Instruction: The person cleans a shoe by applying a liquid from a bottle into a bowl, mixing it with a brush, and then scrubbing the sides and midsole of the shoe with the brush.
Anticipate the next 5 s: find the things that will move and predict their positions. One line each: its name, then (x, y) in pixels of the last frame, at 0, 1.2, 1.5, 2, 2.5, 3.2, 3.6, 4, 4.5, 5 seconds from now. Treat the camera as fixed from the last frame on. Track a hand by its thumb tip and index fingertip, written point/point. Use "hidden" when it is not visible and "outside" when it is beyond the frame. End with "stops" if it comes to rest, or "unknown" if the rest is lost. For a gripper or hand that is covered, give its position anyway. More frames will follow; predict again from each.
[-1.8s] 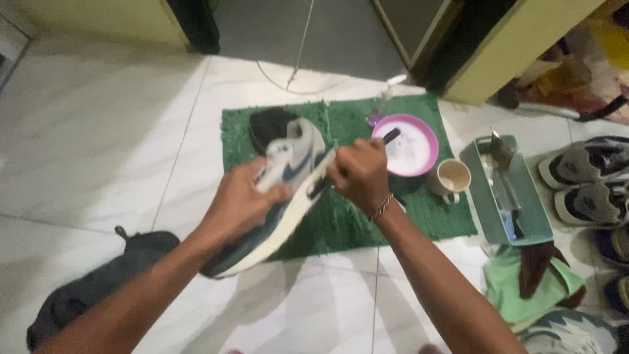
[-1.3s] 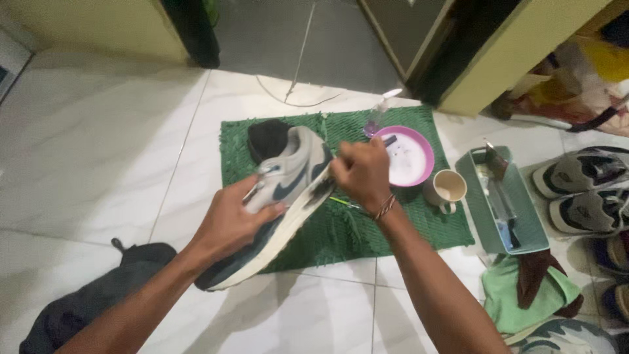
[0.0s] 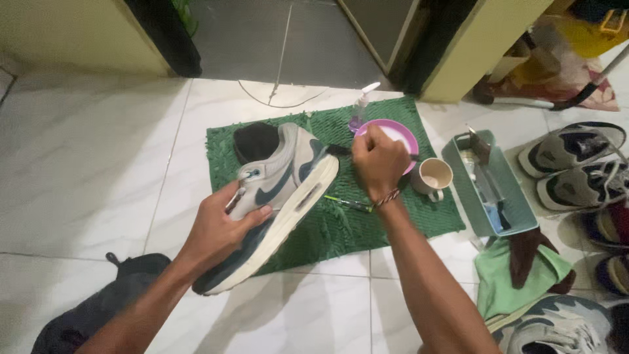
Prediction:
grey and blue Nike sneaker: (275, 205) (273, 196) (275, 188) (276, 200) (276, 202) (275, 204) (278, 203) (270, 199) (266, 193) (275, 161)
black cleaning brush: (366, 153) (364, 155) (344, 159) (340, 171) (358, 158) (357, 149) (347, 144) (327, 166) (330, 166) hidden
left hand: (268, 211)/(263, 190) (268, 204)/(260, 178) (275, 190)/(267, 171) (282, 194)/(271, 172) (277, 199)/(271, 180) (274, 211)/(266, 192) (281, 201)/(273, 179) (279, 196)/(266, 173) (269, 187)/(260, 171) (275, 168)/(254, 153)
right hand: (362, 132)/(365, 148) (358, 135)/(361, 154) (331, 153)/(340, 162) (329, 154)/(338, 164) (350, 141)/(352, 152) (349, 136)/(358, 145) (338, 130)/(345, 141) (304, 155)/(313, 163) (318, 160)/(327, 168) (309, 181)/(309, 186)

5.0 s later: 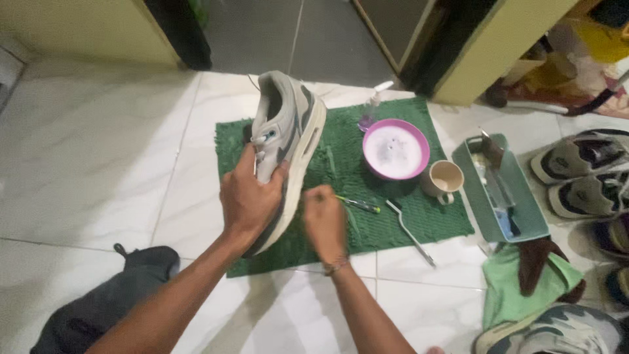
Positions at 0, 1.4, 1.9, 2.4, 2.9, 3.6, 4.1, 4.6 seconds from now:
grey and blue Nike sneaker: (285, 157) (281, 171) (269, 170) (268, 182) (274, 179) (273, 186) (270, 187) (277, 184)
black cleaning brush: hidden (311, 148) (308, 180) (305, 214) (292, 217) (341, 181) (326, 185) (298, 209)
left hand: (284, 163)/(264, 148) (287, 169)/(269, 150) (270, 170)/(262, 146) (275, 172)/(272, 143) (273, 173)/(272, 152) (276, 179)/(273, 163) (277, 183)/(271, 163) (281, 176)/(278, 152)
right hand: (317, 178)/(317, 184) (308, 151)/(313, 154) (306, 195)/(308, 191) (307, 206)/(305, 203) (297, 216)/(297, 216) (333, 191)/(323, 190) (314, 197)/(306, 194) (314, 207)/(297, 204)

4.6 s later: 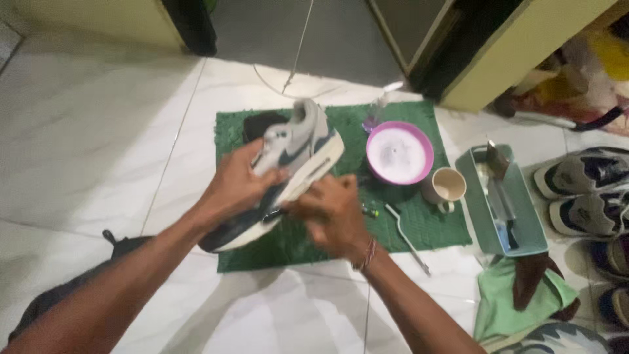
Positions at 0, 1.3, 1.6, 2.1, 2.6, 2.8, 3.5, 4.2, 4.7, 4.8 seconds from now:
grey and blue Nike sneaker: (280, 177) (261, 127) (261, 127) (268, 141) (271, 155) (278, 168) (273, 190) (285, 189) (293, 183) (291, 186)
black cleaning brush: (300, 205) (327, 181) (315, 186) (320, 183) (345, 172) (329, 186) (359, 170) (365, 182) (380, 171) (388, 179)
left hand: (285, 170)/(284, 143) (267, 143)/(247, 124) (264, 143)/(246, 125) (268, 150)/(249, 137) (275, 158)/(266, 131) (279, 173)/(276, 148) (277, 195)/(277, 171) (283, 192)/(280, 165) (287, 188)/(285, 166) (291, 188)/(287, 160)
right hand: (316, 204)/(300, 200) (300, 189)/(300, 184) (298, 193)/(297, 189) (306, 187)/(303, 186) (326, 177)/(319, 171) (332, 181)/(324, 179) (355, 163)/(354, 160) (362, 177)/(361, 173) (368, 177)/(369, 172) (378, 169)/(378, 163)

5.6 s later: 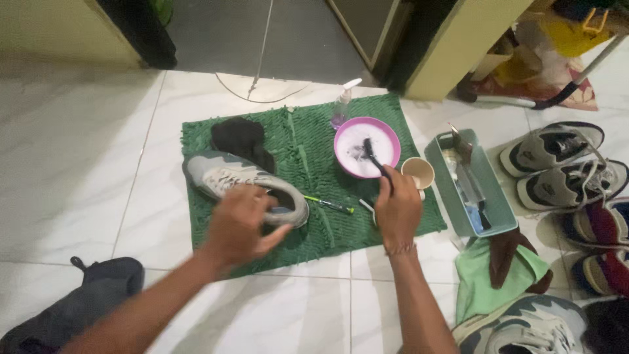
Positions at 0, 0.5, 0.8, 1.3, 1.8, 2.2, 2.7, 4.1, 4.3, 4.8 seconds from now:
grey and blue Nike sneaker: (246, 189) (244, 173) (244, 178) (245, 190) (248, 194) (209, 188) (221, 188) (242, 182) (239, 185) (247, 189)
black cleaning brush: (379, 167) (342, 173) (321, 168) (333, 162) (328, 162) (301, 170) (304, 175) (311, 191) (316, 175) (312, 176)
left hand: (284, 229)/(268, 204) (263, 146)/(244, 147) (265, 130)/(249, 140) (257, 144)/(239, 156) (260, 151)/(244, 162) (265, 158)/(249, 162) (258, 153)/(243, 163) (225, 136)/(218, 159) (230, 146)/(226, 163) (234, 161)/(232, 177)
right hand: (385, 181)/(387, 170) (347, 173)/(355, 179) (324, 138)/(331, 154) (330, 147)/(338, 162) (323, 148)/(334, 164) (300, 151)/(310, 158) (307, 144)/(319, 158) (321, 163)/(329, 185) (319, 159)/(325, 181) (308, 162)/(317, 179)

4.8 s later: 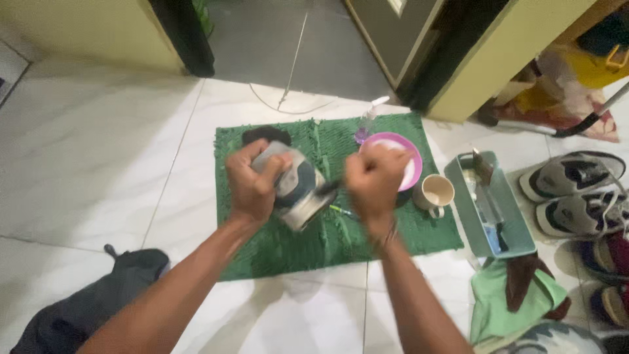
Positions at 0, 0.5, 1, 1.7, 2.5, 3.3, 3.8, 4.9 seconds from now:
grey and blue Nike sneaker: (291, 184) (288, 191) (296, 181) (284, 172) (282, 184) (284, 183) (284, 186) (291, 167)
black cleaning brush: (352, 178) (336, 194) (350, 166) (356, 176) (328, 199) (337, 171) (345, 174) (331, 199)
left hand: (283, 157)/(278, 172) (277, 165)/(271, 181) (286, 155)/(282, 168) (258, 157)/(260, 183) (256, 148)/(261, 171) (259, 147)/(267, 168) (255, 145)/(265, 167) (258, 150)/(257, 177)
right hand: (349, 164)/(357, 180) (333, 174)/(344, 186) (348, 156)/(352, 172) (352, 162)/(357, 179) (324, 173)/(337, 188) (340, 153)/(351, 171) (342, 157)/(354, 173) (331, 176)/(345, 194)

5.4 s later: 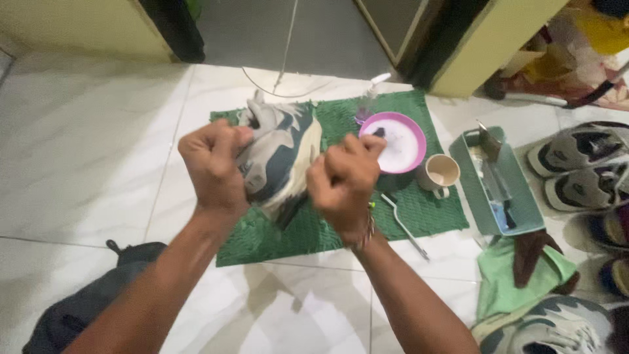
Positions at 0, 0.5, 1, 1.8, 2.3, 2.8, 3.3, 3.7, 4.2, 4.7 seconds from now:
grey and blue Nike sneaker: (278, 157) (282, 161) (287, 158) (279, 166) (277, 169) (277, 169) (270, 156) (280, 160) (290, 174) (289, 176)
black cleaning brush: (326, 183) (331, 179) (330, 185) (347, 170) (346, 174) (348, 172) (345, 183) (337, 181) (341, 166) (339, 159)
left hand: (238, 131)/(235, 163) (239, 138)/(225, 170) (243, 143)/(225, 174) (237, 146)/(218, 184) (227, 144)/(223, 172) (227, 148)/(213, 180) (229, 153)/(222, 185) (253, 163)/(230, 188) (269, 170)/(248, 195) (261, 160)/(248, 186)
right hand: (330, 150)/(343, 169) (337, 148)/(350, 168) (338, 158)/(350, 179) (336, 154)/(348, 169) (347, 154)/(349, 177) (344, 155)/(354, 173) (340, 173)/(345, 194) (341, 158)/(354, 180) (335, 150)/(352, 164) (328, 145)/(343, 158)

